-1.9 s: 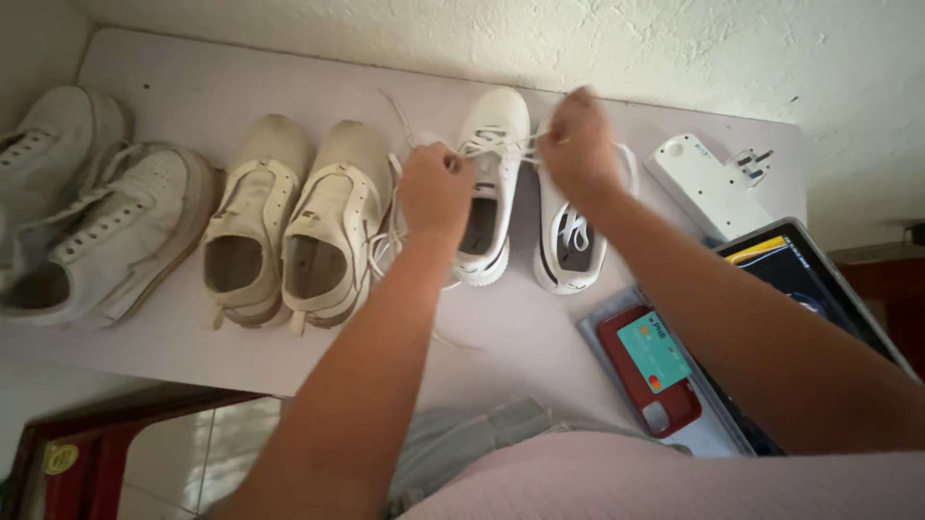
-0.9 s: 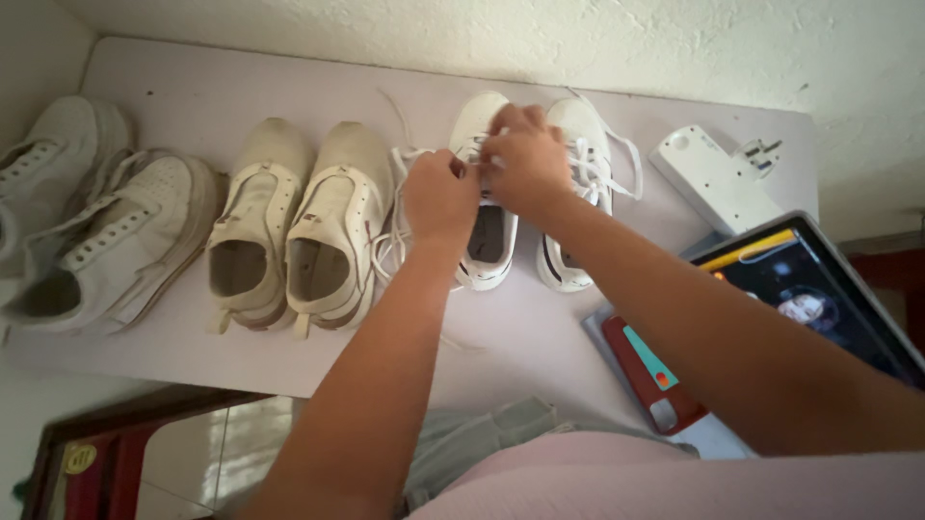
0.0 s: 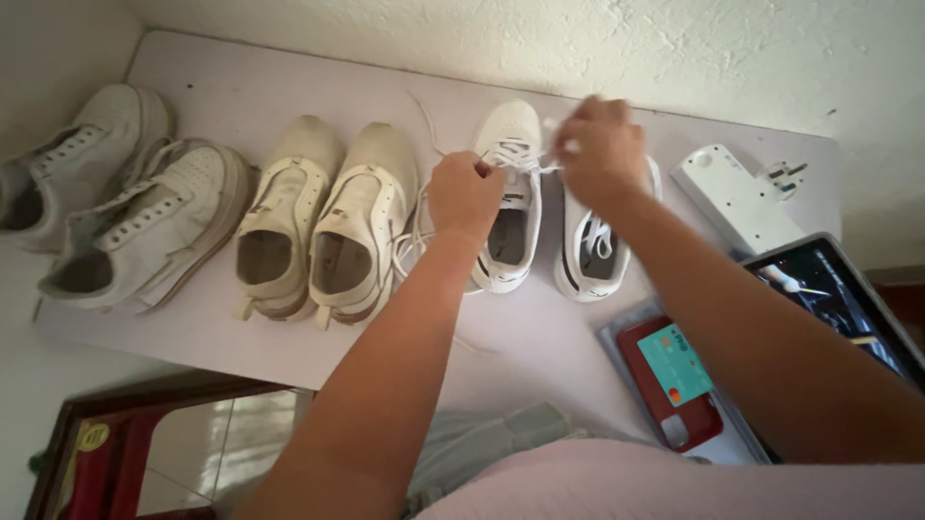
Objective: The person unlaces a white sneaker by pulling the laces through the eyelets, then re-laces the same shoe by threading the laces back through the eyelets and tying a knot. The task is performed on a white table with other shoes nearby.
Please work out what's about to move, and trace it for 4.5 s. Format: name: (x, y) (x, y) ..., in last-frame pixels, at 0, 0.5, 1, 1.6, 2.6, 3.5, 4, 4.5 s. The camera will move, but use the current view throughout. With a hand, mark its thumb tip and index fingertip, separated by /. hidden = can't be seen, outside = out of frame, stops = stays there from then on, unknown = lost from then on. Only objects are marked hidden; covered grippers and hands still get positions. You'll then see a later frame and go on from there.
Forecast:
white sneaker with black stripe: (507, 198) (510, 196) (514, 195) (515, 196) (520, 196) stops
white shoelace: (529, 159) (516, 158) (521, 158) (530, 154) (555, 146) (542, 153) (526, 145) (546, 153)
left hand: (496, 170)/(485, 177) (506, 170)/(489, 161) (504, 171)/(481, 149) (507, 174)/(498, 160) (504, 175)/(515, 157) (533, 147)/(534, 121) (498, 135)/(496, 131) (532, 178)/(533, 173)
right hand: (563, 159)/(562, 161) (514, 182)/(511, 167) (528, 179)/(527, 171) (542, 167)/(546, 154) (594, 119)/(590, 116) (556, 184)/(569, 182) (562, 185)/(573, 184) (547, 189)/(567, 193)

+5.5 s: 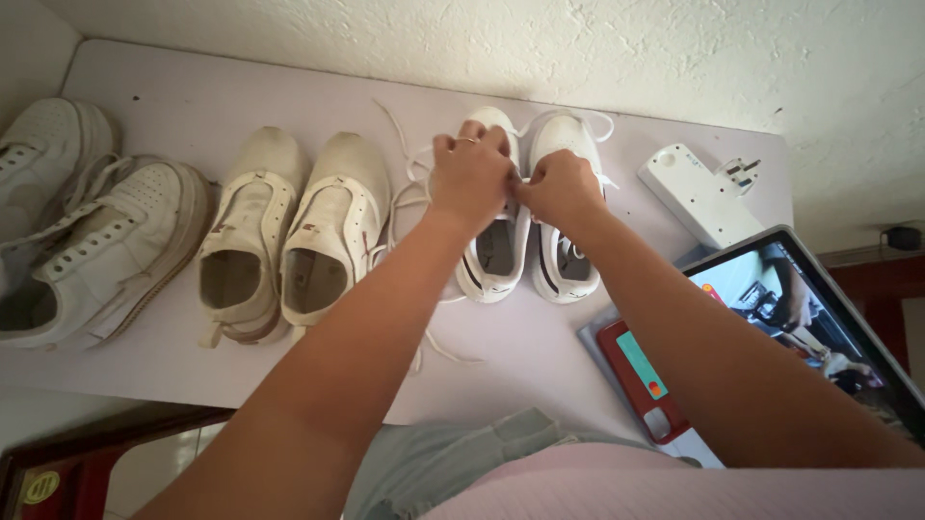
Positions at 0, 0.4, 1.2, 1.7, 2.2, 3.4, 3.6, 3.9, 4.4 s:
white shoelace: (513, 162) (465, 161) (482, 150) (485, 159) (478, 157) (482, 161) (475, 163) (478, 157) (494, 160)
left hand: (504, 181)/(505, 180) (392, 146)/(386, 132) (506, 188)/(510, 181) (482, 191)/(492, 163) (444, 149)/(411, 135) (395, 133)/(324, 94) (483, 197)/(447, 155) (469, 197)/(455, 159) (479, 166)/(484, 146)
right hand: (514, 187)/(536, 199) (511, 189)/(541, 165) (521, 191)/(537, 162) (517, 182)/(537, 175) (504, 172)/(506, 158) (539, 136)/(531, 129) (489, 172)/(489, 164) (481, 165)/(490, 164) (506, 177)/(528, 177)

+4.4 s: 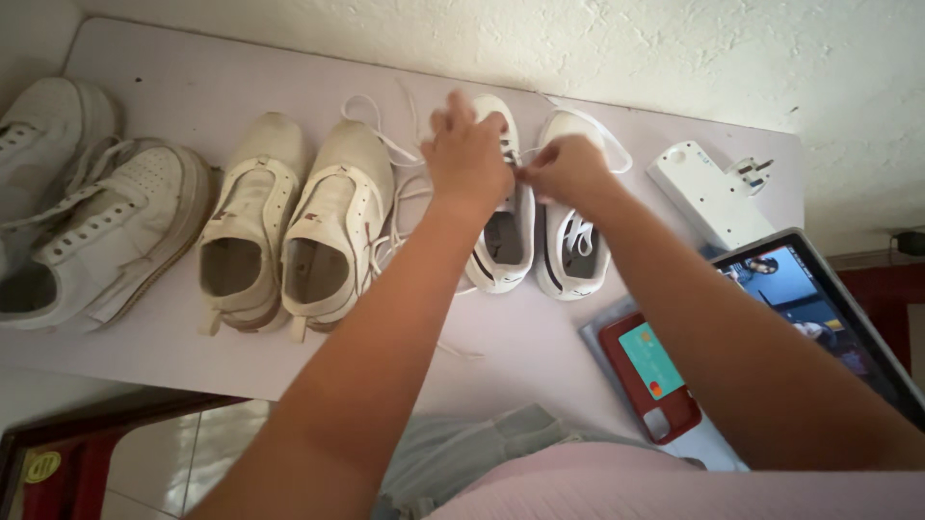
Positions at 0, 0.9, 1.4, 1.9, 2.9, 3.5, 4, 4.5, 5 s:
white shoelace: (510, 156) (509, 158) (480, 145) (497, 151) (441, 150) (431, 149) (442, 136) (438, 162) (426, 161)
left hand: (494, 162)/(501, 142) (498, 163)/(505, 160) (431, 100)/(426, 95) (510, 170)/(517, 166) (511, 171)/(510, 164) (490, 158)/(497, 158) (483, 153)/(484, 149) (409, 112)/(404, 101) (482, 182)/(470, 165)
right hand: (520, 174)/(542, 175) (512, 177)/(524, 179) (523, 181)/(534, 182) (517, 176)/(538, 180) (519, 174)/(550, 152) (520, 173)/(542, 152) (522, 166)/(538, 157) (515, 178)/(526, 166) (495, 164)/(492, 162)

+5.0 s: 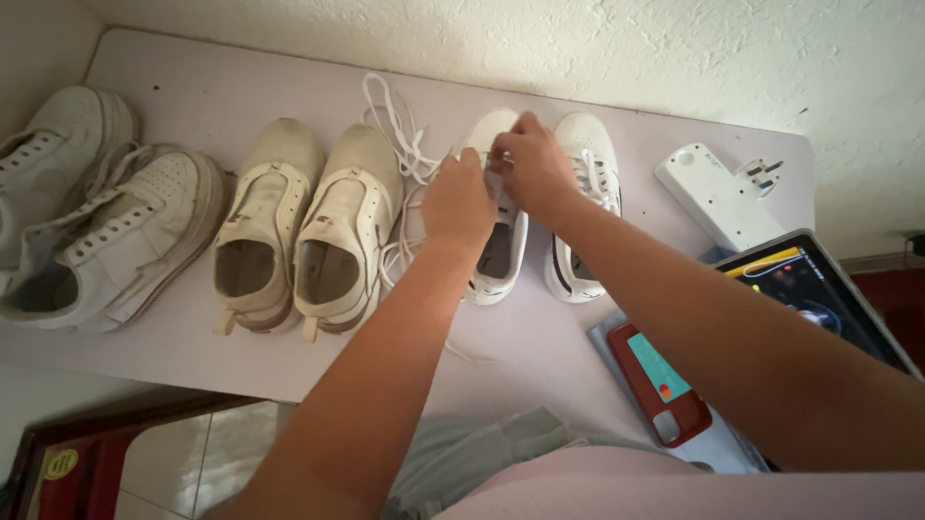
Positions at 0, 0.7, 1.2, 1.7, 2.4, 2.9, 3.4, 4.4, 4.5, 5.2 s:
white shoelace: (434, 163) (446, 164) (507, 156) (477, 160) (478, 166) (506, 156) (488, 161) (483, 154) (483, 155) (505, 150)
left hand: (488, 183)/(477, 167) (488, 178)/(477, 179) (484, 180)/(471, 175) (490, 179)/(474, 176) (491, 179)/(459, 160) (483, 175)/(461, 163) (494, 178)/(468, 167) (493, 177)/(481, 177) (493, 177)/(483, 179) (490, 174)/(479, 166)
right hand: (501, 165)/(499, 163) (495, 177)/(494, 167) (575, 105)/(589, 81) (498, 181)/(494, 174) (502, 180)/(498, 175) (587, 124)/(599, 123) (502, 178)/(503, 171) (501, 172)/(499, 166) (501, 173)/(500, 169) (550, 138)/(563, 132)

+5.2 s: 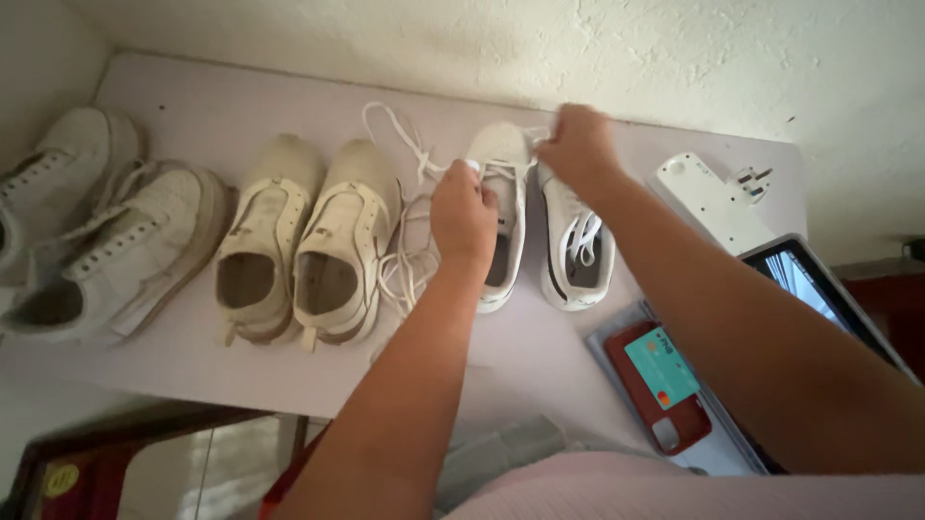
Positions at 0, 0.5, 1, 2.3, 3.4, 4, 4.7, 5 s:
white shoelace: (499, 165) (487, 173) (501, 164) (470, 177) (480, 172) (475, 166) (494, 169) (491, 164)
left hand: (484, 189)/(473, 182) (474, 181)/(467, 179) (508, 179)/(514, 178) (460, 152)/(454, 183) (507, 176)/(503, 175) (461, 150)/(469, 130) (497, 178)/(498, 178) (498, 184)/(500, 178)
right hand: (542, 151)/(555, 145) (515, 189)/(516, 175) (514, 196)/(530, 206) (521, 192)/(539, 186) (512, 185)/(528, 187) (515, 187)/(526, 188) (517, 189)/(548, 174) (511, 193)/(526, 193)

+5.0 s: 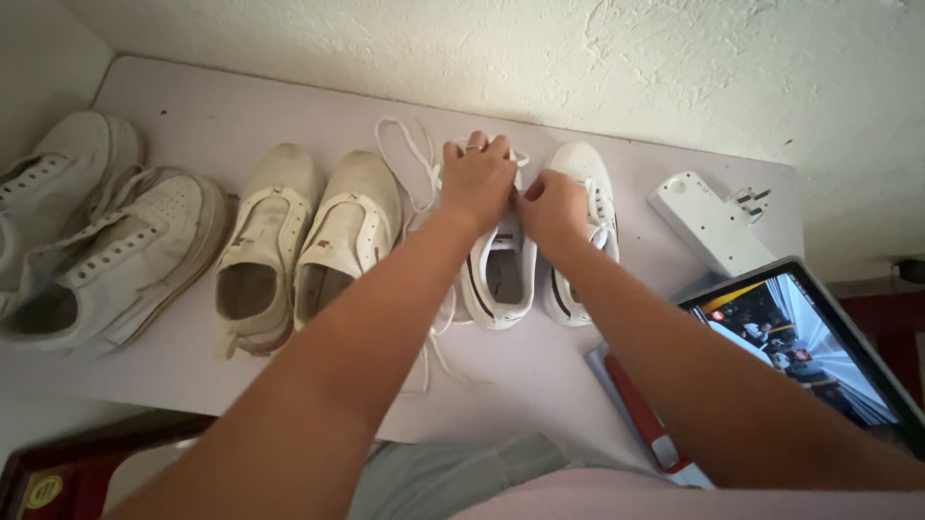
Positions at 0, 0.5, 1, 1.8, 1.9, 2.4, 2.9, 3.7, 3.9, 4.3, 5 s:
white sneaker with black stripe: (499, 234) (480, 242) (494, 243) (487, 240) (482, 241) (479, 245) (480, 246) (476, 246) (475, 240) stops
white shoelace: (496, 173) (441, 183) (436, 184) (440, 177) (438, 175) (440, 193) (434, 173) (438, 170) (491, 182) (450, 173) (485, 178)
left hand: (503, 193)/(504, 187) (402, 180)/(397, 159) (493, 183)/(491, 180) (491, 195)/(491, 195) (481, 199)/(484, 198) (408, 139)/(407, 143) (468, 202)/(452, 181) (469, 197)/(462, 196) (461, 198)/(451, 192) (478, 201)/(465, 207) (469, 196)/(452, 193)
right hand: (515, 202)/(530, 203) (499, 203)/(521, 199) (504, 194)/(528, 187) (505, 202)/(514, 202) (503, 201)/(511, 201) (501, 210)/(503, 194) (498, 191)/(506, 186) (491, 194)/(496, 184) (556, 162)/(563, 159) (480, 205)/(475, 200) (528, 172)/(523, 155)

